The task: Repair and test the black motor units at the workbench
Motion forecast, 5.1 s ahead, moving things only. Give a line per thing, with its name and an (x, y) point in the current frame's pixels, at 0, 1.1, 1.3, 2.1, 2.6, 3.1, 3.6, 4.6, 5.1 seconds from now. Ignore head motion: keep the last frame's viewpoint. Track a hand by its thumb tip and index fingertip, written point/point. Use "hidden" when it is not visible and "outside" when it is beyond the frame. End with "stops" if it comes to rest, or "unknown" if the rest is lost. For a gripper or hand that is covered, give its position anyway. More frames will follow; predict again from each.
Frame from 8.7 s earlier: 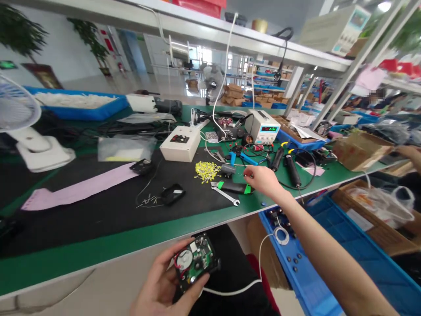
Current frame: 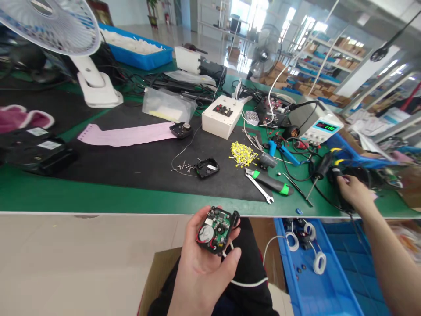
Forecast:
open black motor unit with green circuit board and white cable: (216, 230) (238, 240) (236, 238) (223, 230) (222, 230) (228, 229) (229, 227) (216, 208) (215, 207)
black electric screwdriver with yellow tail: (342, 186) (334, 192) (334, 192) (334, 192) (334, 192) (334, 192) (334, 192) hidden hidden
left hand: (238, 242)/(210, 212) (232, 268)/(225, 221) (232, 259)/(222, 219) (217, 249)/(204, 215) (222, 250)/(207, 214) (233, 254)/(216, 221) (237, 244)/(224, 213) (202, 221)/(209, 210) (198, 224)/(208, 214)
right hand: (338, 172)/(346, 180) (249, 253)/(234, 252) (249, 248)/(235, 245) (234, 169)/(234, 165) (246, 209)/(244, 204) (245, 241)/(242, 232) (254, 239)/(251, 225) (221, 216)/(222, 206) (221, 215)/(222, 204)

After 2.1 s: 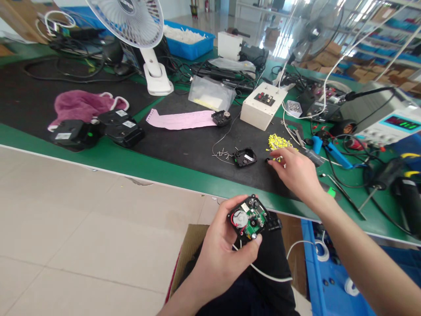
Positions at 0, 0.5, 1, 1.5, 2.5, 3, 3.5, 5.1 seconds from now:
open black motor unit with green circuit board and white cable: (248, 219) (247, 218) (254, 219) (254, 217) (243, 197) (241, 196) (241, 195) (238, 203)
left hand: (258, 235)/(246, 200) (265, 237)/(251, 200) (276, 244)/(257, 208) (277, 235)/(264, 203) (241, 206)/(249, 197) (236, 207)/(247, 200) (236, 209)/(248, 199) unknown
right hand: (272, 161)/(272, 157) (296, 203)/(292, 198) (289, 235)/(285, 225) (295, 235)/(292, 220) (257, 204)/(260, 195) (257, 204)/(260, 194) (253, 206)/(260, 196) unknown

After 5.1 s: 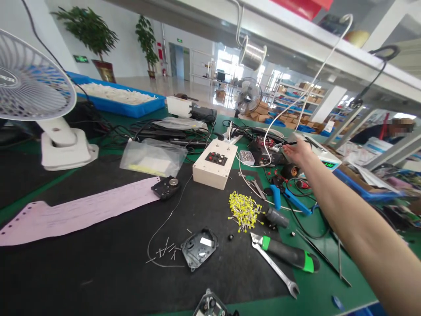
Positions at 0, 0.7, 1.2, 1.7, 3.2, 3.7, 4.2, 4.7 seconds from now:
open black motor unit with green circuit board and white cable: (212, 306) (231, 285) (232, 289) (232, 293) (231, 293) (231, 294) (228, 290) (232, 285)
black soldering iron: hidden hidden outside outside (311, 315) (320, 307) (325, 309) (315, 312)

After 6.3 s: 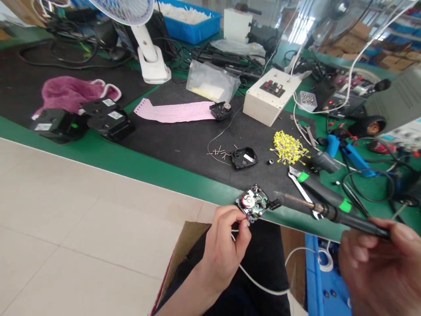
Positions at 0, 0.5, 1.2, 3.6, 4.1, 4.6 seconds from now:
black soldering iron: (326, 224) (329, 226) (341, 228) hidden hidden (334, 238)
left hand: (240, 222)/(246, 218) (241, 223)/(247, 221) (240, 223)/(247, 221) (240, 214)/(247, 211) (239, 214)/(247, 210) (238, 206)/(247, 201)

